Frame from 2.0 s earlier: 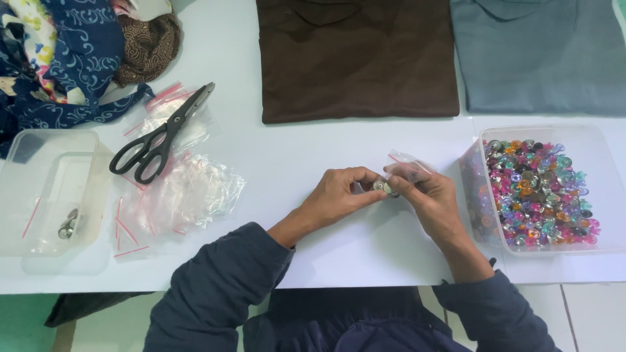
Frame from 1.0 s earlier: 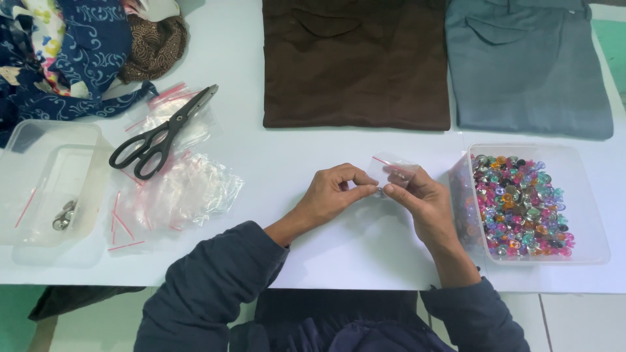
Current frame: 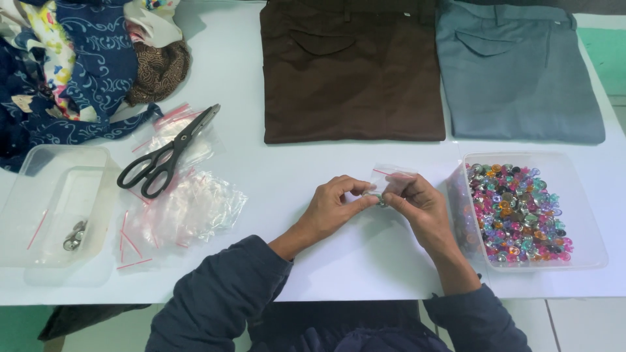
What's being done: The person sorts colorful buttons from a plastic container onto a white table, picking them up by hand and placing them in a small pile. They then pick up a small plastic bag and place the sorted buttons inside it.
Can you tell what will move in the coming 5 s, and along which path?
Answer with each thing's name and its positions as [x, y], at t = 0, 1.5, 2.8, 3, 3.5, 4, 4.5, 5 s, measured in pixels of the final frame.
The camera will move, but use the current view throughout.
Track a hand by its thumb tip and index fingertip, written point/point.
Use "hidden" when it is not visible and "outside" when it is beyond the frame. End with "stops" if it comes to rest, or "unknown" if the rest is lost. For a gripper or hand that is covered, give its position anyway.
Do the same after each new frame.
small clear zip bag with buttons: [389, 186] [385, 194] [387, 198] [386, 197] [386, 204] stops
left hand: [377, 200]/[373, 191] [377, 203]/[380, 202] [381, 214]/[381, 209] [379, 213]/[377, 208] [380, 216]/[378, 208] [379, 217]/[378, 213] [382, 208]/[379, 206] [380, 205]/[378, 193]
right hand: [384, 197]/[385, 189] [384, 206]/[385, 203] [386, 210]/[388, 205] [389, 207]/[391, 202] [384, 210]/[387, 204] [391, 206]/[394, 199] [391, 208]/[394, 202] [400, 203]/[402, 197]

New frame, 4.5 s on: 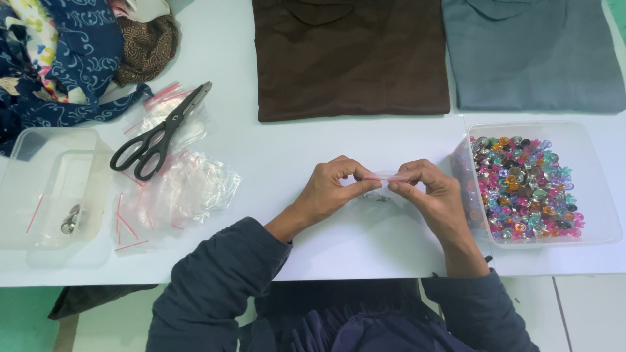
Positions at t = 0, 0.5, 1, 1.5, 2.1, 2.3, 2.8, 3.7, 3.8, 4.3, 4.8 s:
left hand: [379, 186]/[376, 184] [377, 183]/[375, 171] [371, 173]/[371, 169] [372, 176]/[372, 174] [376, 176]/[377, 171] [376, 178]/[377, 174] [377, 182]/[379, 179] [381, 192]/[382, 188] [383, 195]/[383, 191] [375, 180]/[376, 177] [373, 174]/[374, 168]
right hand: [390, 187]/[393, 180] [399, 181]/[402, 174] [402, 179]/[403, 173] [402, 177]/[404, 174] [402, 180]/[403, 178] [399, 186]/[400, 176] [401, 182]/[402, 180] [391, 196]/[390, 188] [389, 195]/[390, 190] [394, 190]/[395, 177] [367, 193]/[369, 191]

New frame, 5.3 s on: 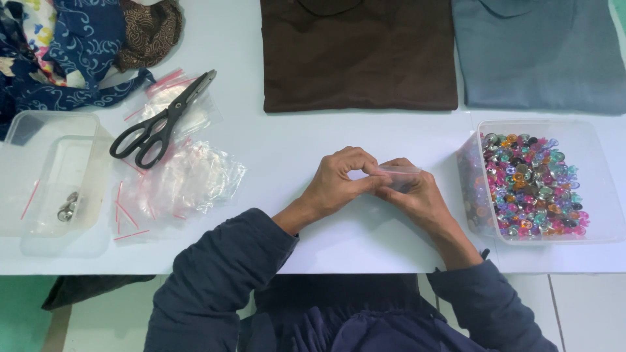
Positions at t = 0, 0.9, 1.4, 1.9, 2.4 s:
small clear zip bag with buttons: [393, 179] [378, 167] [225, 182] [38, 195] [53, 177]
left hand: [388, 181]/[382, 180] [368, 156]/[368, 152] [206, 178]/[206, 180] [18, 220]/[26, 220] [46, 213]/[30, 198]
right hand: [370, 188]/[373, 183] [382, 170]/[372, 174] [245, 181]/[240, 165] [62, 175]/[52, 161] [67, 150]/[40, 157]

